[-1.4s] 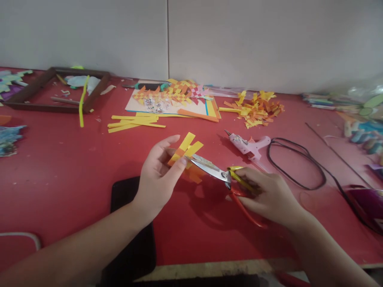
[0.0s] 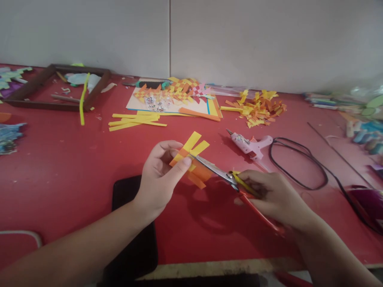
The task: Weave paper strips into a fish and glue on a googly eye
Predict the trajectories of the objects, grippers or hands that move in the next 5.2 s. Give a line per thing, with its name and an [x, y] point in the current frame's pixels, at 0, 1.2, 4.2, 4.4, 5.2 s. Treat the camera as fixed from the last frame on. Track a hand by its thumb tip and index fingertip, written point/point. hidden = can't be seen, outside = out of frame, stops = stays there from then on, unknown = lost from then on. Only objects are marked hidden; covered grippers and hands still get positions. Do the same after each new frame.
woven orange and yellow paper fish: [190, 160] [191, 164] [188, 154] [195, 157] [220, 196]
scissors with red and yellow handles: [231, 180] [231, 184] hidden [228, 162] [227, 162]
left hand: [188, 157]/[181, 149] [190, 157]/[173, 157] [187, 153]/[175, 144] [190, 153]/[179, 156] [220, 193]/[213, 188]
right hand: [233, 197]/[237, 190] [233, 202]/[247, 202] unknown

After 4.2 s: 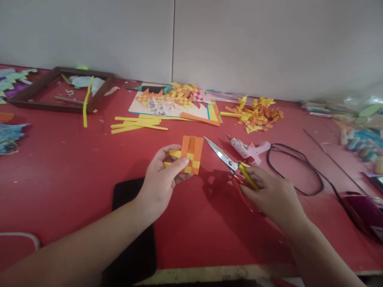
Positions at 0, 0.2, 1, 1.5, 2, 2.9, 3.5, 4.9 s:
woven orange and yellow paper fish: [189, 158] [196, 161] [219, 200] [216, 198] [213, 199] [206, 171] [195, 163] [193, 163]
scissors with red and yellow handles: hidden [227, 167] [226, 167] [226, 167] [226, 167] [225, 165] hidden [238, 176]
left hand: [188, 157]/[176, 148] [191, 157]/[180, 160] [220, 198]/[213, 193] [222, 198]/[215, 198] [215, 189]/[211, 179] [205, 174]/[199, 167] [197, 163]/[188, 160] [194, 164]/[179, 146]

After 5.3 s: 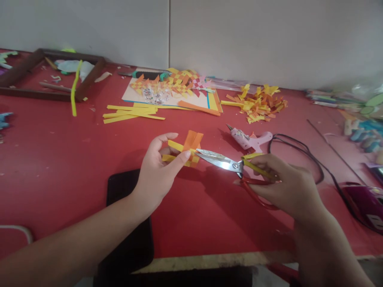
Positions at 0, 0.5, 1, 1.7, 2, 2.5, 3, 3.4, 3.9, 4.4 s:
woven orange and yellow paper fish: [190, 151] [190, 151] [190, 154] [192, 161] [192, 161] [192, 162] [194, 164] [193, 164] [196, 166] [191, 159]
scissors with red and yellow handles: [238, 167] [238, 168] [240, 178] [244, 183] [243, 183] [243, 183] [241, 184] [241, 184] [244, 185] [240, 175]
left hand: [189, 151]/[177, 137] [189, 151]/[176, 138] [188, 151]/[174, 138] [191, 155]/[177, 143] [191, 156]/[177, 143] [191, 156]/[178, 142] [193, 158]/[179, 143] [192, 158]/[180, 145] [193, 159]/[181, 145] [191, 152]/[177, 143]
right hand: [243, 177]/[250, 163] [243, 178]/[249, 164] [235, 195]/[250, 186] [243, 205]/[255, 192] [243, 206]/[256, 192] [244, 203]/[255, 191] [239, 205]/[252, 191] [239, 206]/[254, 192] [241, 209]/[254, 193] [236, 194]/[251, 185]

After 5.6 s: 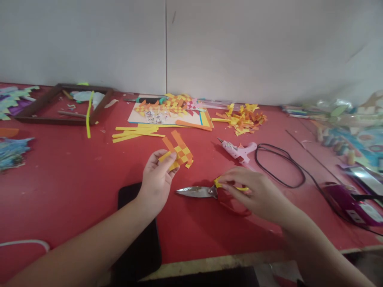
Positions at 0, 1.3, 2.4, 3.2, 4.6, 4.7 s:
woven orange and yellow paper fish: [178, 154] [169, 157] [169, 159] [188, 159] [183, 161] [182, 160]
scissors with red and yellow handles: [212, 191] [211, 192] [211, 192] [211, 192] [212, 189] [212, 181]
small paper offcuts: [189, 164] hidden hidden [234, 107] hidden hidden
left hand: [175, 153]/[164, 154] [165, 155]/[161, 152] [167, 157]/[164, 154] [191, 162]/[175, 153] [187, 158]/[181, 157] [187, 157]/[181, 157]
right hand: [223, 186]/[215, 186] [186, 168]/[181, 168] [207, 160]/[205, 161] [231, 115]/[225, 117] [239, 194]/[220, 182] [237, 188]/[222, 177]

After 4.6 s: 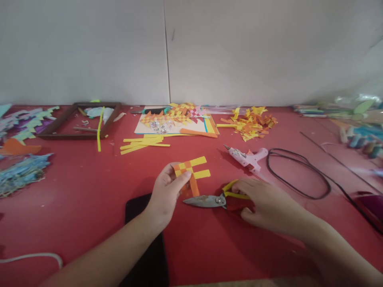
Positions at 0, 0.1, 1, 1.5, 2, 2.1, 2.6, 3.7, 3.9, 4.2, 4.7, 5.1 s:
woven orange and yellow paper fish: [188, 173] [187, 172] [191, 173] [196, 176] [207, 179] [206, 178] [193, 178] [187, 167] [180, 159] [177, 161] stops
scissors with red and yellow handles: [221, 201] [221, 192] [245, 161] [242, 163] [244, 161] [244, 161] [242, 171] [244, 178] [244, 182] [238, 197] [235, 200] [234, 199]
left hand: [192, 170]/[186, 169] [191, 170]/[186, 169] [195, 172]/[187, 170] [194, 172]/[184, 171] [203, 183]/[195, 181] [198, 179]/[194, 176] [194, 173]/[181, 162] [192, 169]/[187, 167] [184, 160]/[180, 160] [180, 160]/[179, 160] [181, 160]/[180, 161] [183, 161]/[184, 161]
right hand: [251, 206]/[230, 193] [248, 200]/[231, 187] [243, 180]/[246, 179] [242, 180]/[243, 179] [247, 179]/[244, 177] [247, 178]/[245, 180] [244, 190]/[239, 191] [262, 217]/[245, 202] [265, 214]/[250, 203] [247, 219]/[250, 219] [245, 227]/[254, 223] [243, 225]/[253, 221]

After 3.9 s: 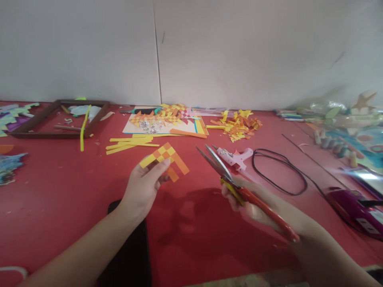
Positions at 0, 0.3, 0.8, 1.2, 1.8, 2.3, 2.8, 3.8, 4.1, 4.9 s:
scissors with red and yellow handles: [229, 179] [224, 194] [221, 198] stops
left hand: [171, 158]/[167, 159] [167, 159]/[167, 159] [168, 158]/[168, 159] [170, 160]/[171, 160] [170, 158]/[171, 159] [170, 159]/[170, 160] [171, 159]/[170, 161] [171, 160]/[174, 163] [170, 160]/[170, 162] [173, 162]/[174, 164]
right hand: [247, 208]/[235, 200] [231, 215]/[235, 216] [229, 224]/[239, 220] [228, 222]/[239, 218] [227, 222]/[240, 216] [225, 222]/[242, 214] [224, 222]/[244, 211] [225, 220]/[242, 217] stops

